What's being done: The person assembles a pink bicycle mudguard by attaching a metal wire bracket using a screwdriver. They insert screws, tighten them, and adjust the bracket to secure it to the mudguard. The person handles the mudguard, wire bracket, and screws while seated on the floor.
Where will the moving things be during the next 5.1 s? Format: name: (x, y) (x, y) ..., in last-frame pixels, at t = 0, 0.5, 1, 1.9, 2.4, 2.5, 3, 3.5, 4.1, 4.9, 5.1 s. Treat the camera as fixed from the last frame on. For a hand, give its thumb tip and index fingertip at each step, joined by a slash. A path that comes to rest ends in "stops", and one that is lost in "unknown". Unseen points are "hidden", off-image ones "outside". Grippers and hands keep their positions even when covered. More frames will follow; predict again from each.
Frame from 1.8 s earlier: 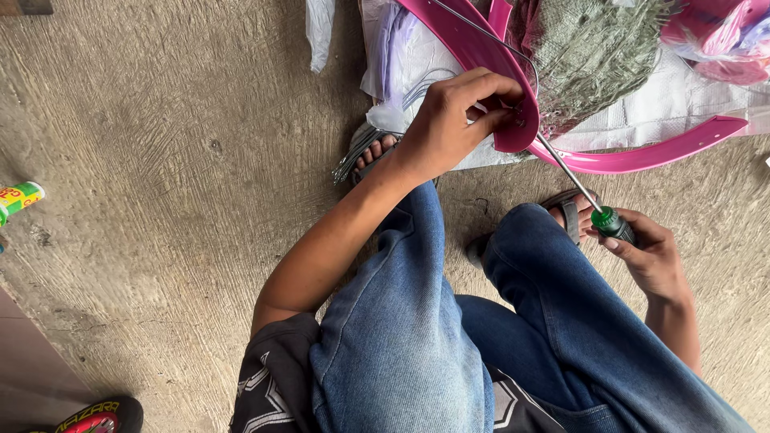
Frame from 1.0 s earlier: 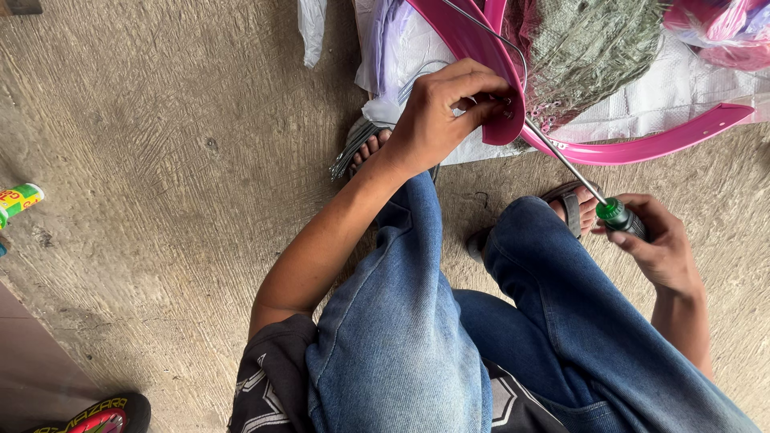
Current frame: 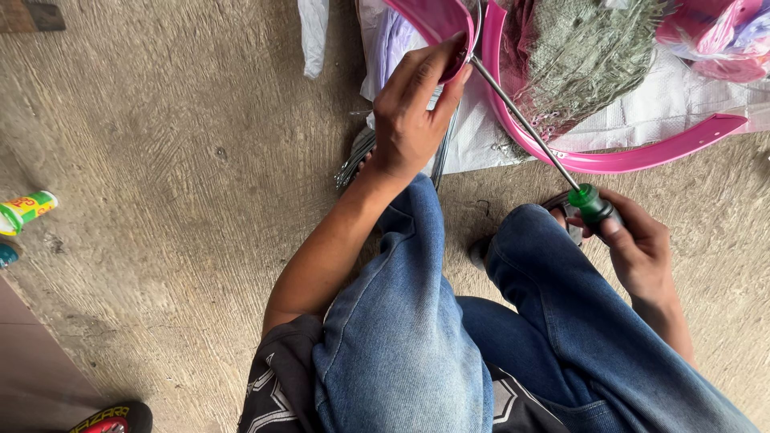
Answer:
pink bicycle mudguard: (433, 17) outside outside (564, 34) (614, 20) (623, 4) outside outside outside outside outside
green-handled screwdriver: (556, 162) (621, 167) (645, 163) (648, 188) (677, 191) (677, 186) (682, 165) (689, 177) (681, 178) (699, 187) (682, 180)
metal wire bracket: (478, 26) (585, 14) (611, 23) (624, 58) (681, 52) (691, 40) (690, 19) (732, 11) (720, 27) (742, 34) (708, 33)
left hand: (472, 66)/(467, 31) (557, 53)/(571, 20) (585, 56)/(601, 28) (592, 80)/(613, 62) (642, 80)/(670, 54) (651, 68)/(681, 40) (647, 52)/(675, 25) (681, 43)/(716, 12) (672, 59)/(708, 29) (695, 67)/(729, 26) (671, 68)/(689, 40)
right hand: (601, 224)/(591, 194) (666, 238)/(660, 203) (705, 232)/(699, 206) (700, 269)/(702, 232) (743, 266)/(732, 236) (737, 258)/(739, 227) (767, 226)/(731, 205) outside/(730, 207) (761, 241)/(734, 218) (747, 260)/(751, 225) (747, 240)/(727, 212)

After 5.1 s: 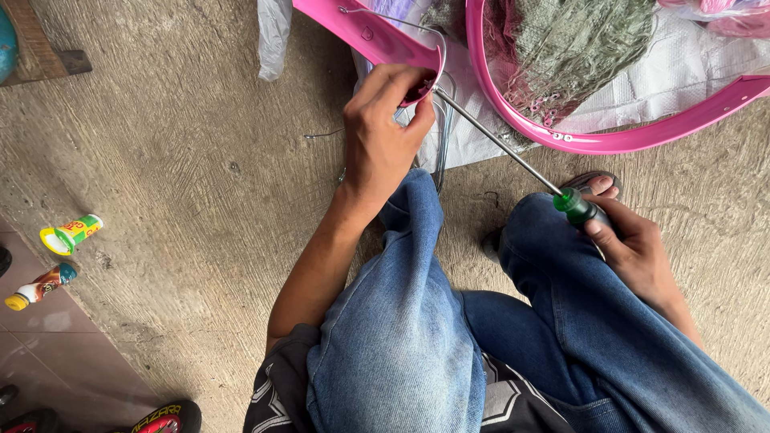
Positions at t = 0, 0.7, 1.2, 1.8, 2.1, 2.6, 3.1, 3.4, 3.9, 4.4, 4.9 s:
pink bicycle mudguard: (372, 35) (365, 42) (373, 56) (376, 44) (373, 48) (376, 51) (372, 61) (368, 71) (375, 54) (381, 53) (382, 58)
metal wire bracket: (443, 63) (435, 68) (443, 80) (449, 69) (447, 74) (452, 77) (447, 82) (446, 91) (451, 75) stops
left hand: (428, 92)/(426, 70) (422, 95)/(419, 74) (430, 106)/(426, 86) (437, 96)/(433, 75) (435, 100)/(432, 80) (433, 102)/(432, 80) (432, 107)/(430, 86) (429, 115)/(428, 92) (434, 102)/(435, 80) stops
right hand: (586, 225)/(582, 200) (577, 242)/(582, 204) (582, 241)/(591, 211) (591, 224)/(580, 206) (581, 239)/(588, 209) (586, 239)/(587, 211) (585, 238)/(584, 214) (593, 246)/(587, 218) (586, 239)/(595, 208) (597, 229)/(605, 203) (603, 224)/(595, 199)

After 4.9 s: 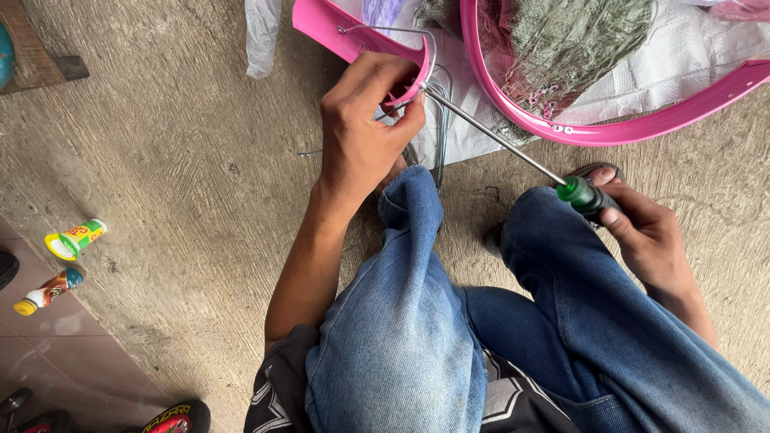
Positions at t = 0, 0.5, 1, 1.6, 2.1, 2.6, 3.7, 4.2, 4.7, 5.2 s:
pink bicycle mudguard: (357, 42) (356, 55) (357, 46) (353, 45) (349, 53) (348, 53) (425, 23) (447, 7) (435, 24) (419, 23)
green-handled screwdriver: (539, 166) (539, 173) (543, 167) (542, 172) (535, 174) (548, 175) (591, 181) (608, 192) (596, 193) (603, 195)
metal wire bracket: (433, 63) (438, 75) (439, 67) (436, 65) (431, 73) (436, 70) (476, 62) (489, 47) (488, 61) (477, 56)
left hand: (419, 94)/(416, 69) (420, 104)/(419, 80) (421, 93)/(418, 69) (419, 97)/(416, 65) (414, 98)/(410, 73) (420, 99)/(414, 76) (453, 90)/(450, 66) (462, 84)/(464, 54) (477, 99)/(463, 60) (455, 93)/(451, 51)
right hand: (600, 215)/(591, 189) (605, 218)/(589, 198) (612, 208)/(597, 187) (623, 199)/(594, 187) (610, 214)/(591, 194) (616, 223)/(610, 195) (654, 234)/(672, 197) (673, 257)/(686, 217) (683, 255)/(669, 222) (689, 262)/(683, 217)

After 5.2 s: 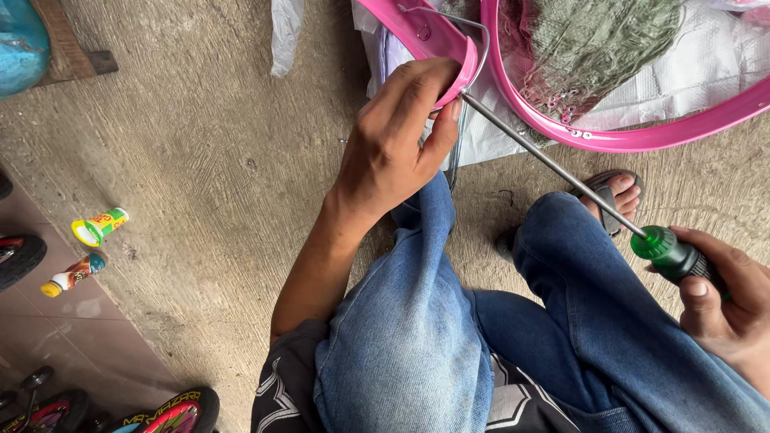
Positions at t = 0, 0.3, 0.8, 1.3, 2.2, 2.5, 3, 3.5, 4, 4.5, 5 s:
pink bicycle mudguard: (423, 32) (425, 27) (425, 28) (460, 59) (595, 134) (644, 98) (684, 124) (678, 161) (652, 147) (661, 140) (676, 124)
green-handled screwdriver: (605, 206) (608, 204) (610, 204) (626, 222) (767, 139) outside outside outside outside outside outside
metal wire bracket: (479, 66) (481, 61) (479, 59) (522, 64) (570, 89) (667, 30) (743, 26) (722, 105) (653, 59) (674, 53) (652, 74)
left hand: (457, 100)/(453, 61) (459, 95)/(455, 57) (456, 97)/(451, 60) (496, 131)/(500, 104) (532, 103)/(548, 84) (579, 81)/(558, 114) (627, 104)/(601, 126) (616, 163)/(573, 172) (553, 132)/(536, 167) (531, 124)/(490, 121) (591, 124)/(585, 12)
right hand: (687, 276)/(684, 232) (689, 274)/(686, 230) (668, 285)/(720, 243) (721, 272)/(674, 258) (657, 246)/(718, 223) (689, 227)/(751, 189) outside/(763, 188) outside outside/(746, 188) outside/(749, 181) (762, 259)/outside

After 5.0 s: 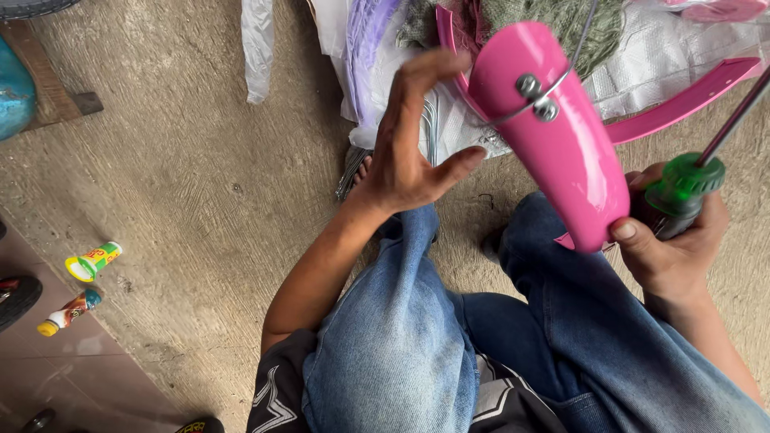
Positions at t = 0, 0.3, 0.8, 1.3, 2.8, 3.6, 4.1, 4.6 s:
pink bicycle mudguard: (559, 135) (528, 188) (544, 202) (536, 195) (529, 194) (480, 150) (449, 137) (408, 155)
green-handled screwdriver: (718, 141) (674, 159) (688, 160) (677, 163) (683, 175) (564, 124) (540, 102) (443, 150)
metal wire bracket: (538, 99) (490, 178) (503, 180) (492, 171) (491, 175) (450, 121) (401, 108) (353, 134)
left hand: (474, 144)/(459, 70) (489, 195)/(504, 113) (496, 206)/(522, 136) (500, 237)/(514, 177) (481, 207)/(488, 124) (346, 110)/(288, 62) (295, 66)/(307, 78) (224, 65)/(253, 99)
right hand: (621, 230)/(651, 184) (595, 261)/(614, 222) (621, 264)/(631, 222) (608, 263)/(616, 222) (601, 264)/(618, 225) (534, 212)/(555, 176) (496, 199)/(522, 165) (445, 233)/(462, 199)

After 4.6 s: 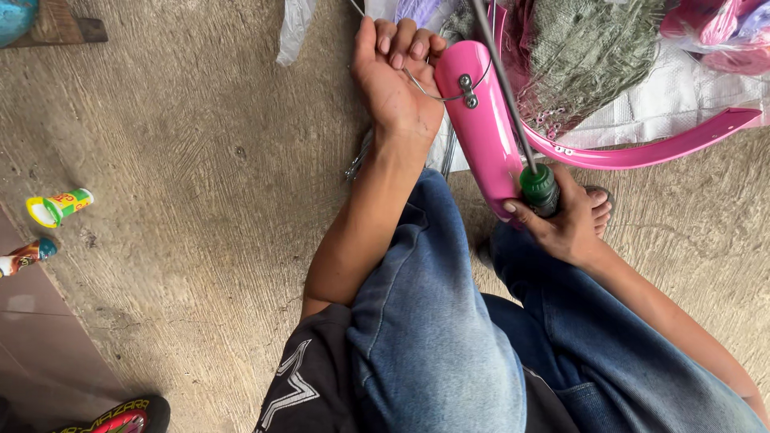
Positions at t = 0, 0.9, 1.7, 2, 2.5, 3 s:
pink bicycle mudguard: (484, 130) (542, 126) (552, 127) (552, 130) (553, 130) (566, 119)
green-handled screwdriver: (520, 130) (652, 119) (650, 120) (647, 125) (648, 125) (659, 123)
metal wire bracket: (467, 93) (540, 75) (554, 77) (552, 83) (554, 83) (556, 78)
left hand: (362, 3)/(384, 41) (471, 66)/(486, 56) (490, 64)/(497, 68) (493, 71)/(499, 72) (495, 70)/(500, 73) (545, 107)/(554, 110)
right hand: (507, 208)/(528, 178) (559, 210)/(569, 183) (562, 214)/(572, 189) (561, 215)/(573, 191) (560, 214)/(571, 190) (563, 210)/(575, 185)

